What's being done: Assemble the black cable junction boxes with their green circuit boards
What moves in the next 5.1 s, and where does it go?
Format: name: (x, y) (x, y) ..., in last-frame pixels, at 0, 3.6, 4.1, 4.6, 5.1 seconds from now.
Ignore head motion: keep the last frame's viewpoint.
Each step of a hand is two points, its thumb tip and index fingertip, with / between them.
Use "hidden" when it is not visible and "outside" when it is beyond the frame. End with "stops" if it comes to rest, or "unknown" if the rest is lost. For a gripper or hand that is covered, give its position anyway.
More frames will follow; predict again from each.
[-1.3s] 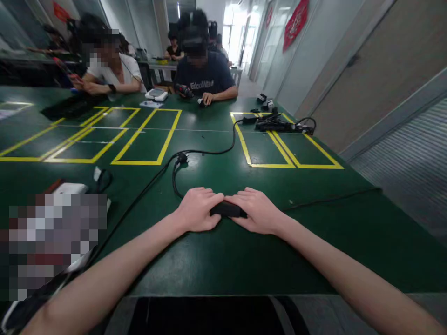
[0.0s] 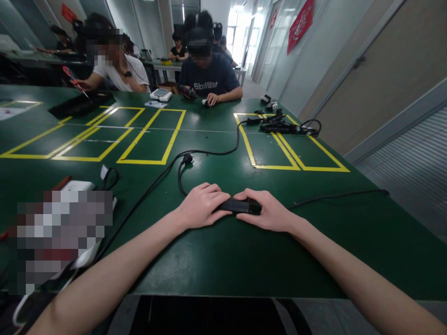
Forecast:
green circuit board with black power cable: hidden (328, 166) (315, 168) (301, 171) (231, 222)
black junction box base: (236, 211) (318, 167) (304, 170) (290, 172) (231, 234)
left hand: (232, 211)/(228, 201) (226, 214)/(231, 211) (226, 214)/(232, 212) (224, 213)/(230, 209) (230, 230)/(232, 209)
right hand: (237, 215)/(236, 206) (319, 165)/(334, 160) unknown

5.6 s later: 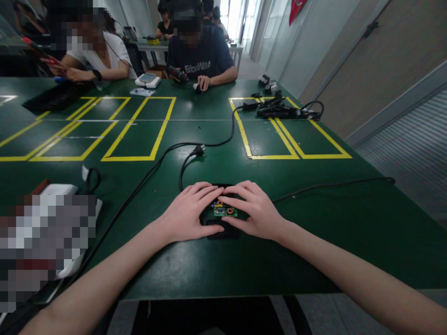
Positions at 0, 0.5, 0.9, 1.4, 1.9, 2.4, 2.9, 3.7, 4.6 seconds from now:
green circuit board with black power cable: (224, 209) (222, 206) (220, 199) (219, 196) (225, 214) (222, 206) (221, 199) stops
black junction box base: (225, 231) (223, 222) (223, 215) (224, 214) (226, 222) (223, 213) (221, 207) stops
left hand: (222, 228)/(225, 191) (211, 204)/(211, 201) (210, 196)/(209, 197) (208, 192)/(208, 195) (217, 223)/(212, 209) (209, 209)/(208, 205) (206, 200)/(209, 201) (206, 197)/(206, 201) (211, 207)/(210, 190)
right hand: (224, 218)/(216, 201) (232, 216)/(217, 200) (231, 206)/(221, 194) (237, 212)/(233, 198) (241, 211)/(240, 212) (236, 205)/(237, 206) (234, 206)/(236, 201) (238, 197)/(233, 199) (234, 190)/(234, 182)

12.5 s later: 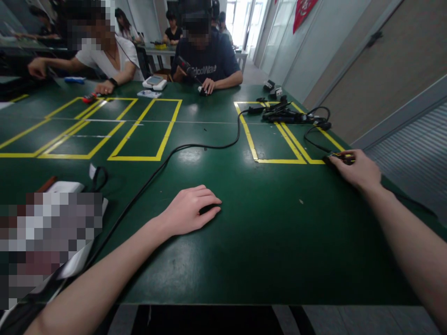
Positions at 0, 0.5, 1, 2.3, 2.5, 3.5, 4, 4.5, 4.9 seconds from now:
green circuit board with black power cable: (344, 157) (281, 162) (224, 207) (225, 201) (223, 199) (222, 192) stops
black junction box base: (330, 161) (273, 166) hidden (224, 219) (222, 215) (222, 209) stops
left hand: (220, 208)/(222, 207) (219, 205)/(222, 203) (222, 217)/(225, 196) (217, 214)/(224, 181) (217, 216)/(222, 179) (221, 202)/(223, 179) (213, 204)/(214, 180) (214, 202)/(214, 181) (206, 189)/(206, 189)
right hand: (329, 154)/(338, 156) (272, 164)/(276, 161) (220, 213)/(217, 202) (237, 203)/(235, 197) (237, 198)/(243, 201) (232, 191)/(234, 189) (229, 199)/(228, 181) (229, 197)/(227, 179) (236, 190)/(237, 188)

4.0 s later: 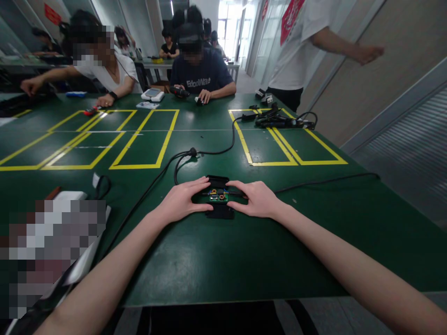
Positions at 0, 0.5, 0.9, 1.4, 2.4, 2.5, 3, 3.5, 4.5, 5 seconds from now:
left hand: (212, 208)/(212, 184) (213, 206)/(212, 186) (205, 194)/(204, 193) (202, 200)/(202, 202) (202, 203)/(202, 203) (202, 203)/(203, 203) (203, 204)/(204, 207) (204, 202)/(206, 205) (205, 201)/(204, 208) (203, 189)/(209, 182)
right hand: (227, 202)/(225, 185) (227, 201)/(225, 183) (233, 194)/(234, 192) (236, 196)/(236, 198) (235, 200)/(233, 200) (236, 200)/(233, 200) (237, 202)/(233, 203) (237, 205)/(236, 204) (231, 211)/(240, 206) (230, 189)/(223, 184)

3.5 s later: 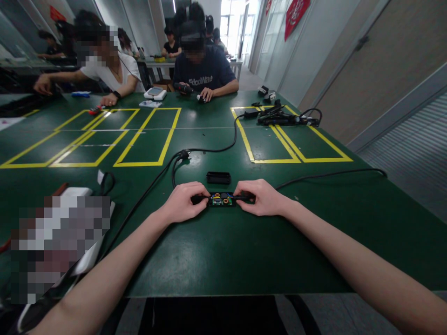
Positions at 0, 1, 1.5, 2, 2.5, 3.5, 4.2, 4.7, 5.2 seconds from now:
black junction box lid: (219, 178) (219, 178) (219, 178) (222, 186) (221, 187) (223, 198) stops
left hand: (206, 199)/(208, 201) (207, 198)/(205, 205) (205, 186)/(211, 180) (210, 189)/(208, 186) (209, 189)/(207, 187) (203, 192)/(211, 190) (215, 205)/(218, 194) (220, 202)/(219, 195) (222, 205)/(218, 197)
right hand: (239, 202)/(238, 201) (233, 208)/(242, 203) (232, 186)/(225, 182) (235, 185)/(229, 183) (235, 185)/(228, 183) (242, 190)/(228, 188) (232, 207)/(228, 195) (226, 202)/(224, 195) (224, 205)/(224, 196)

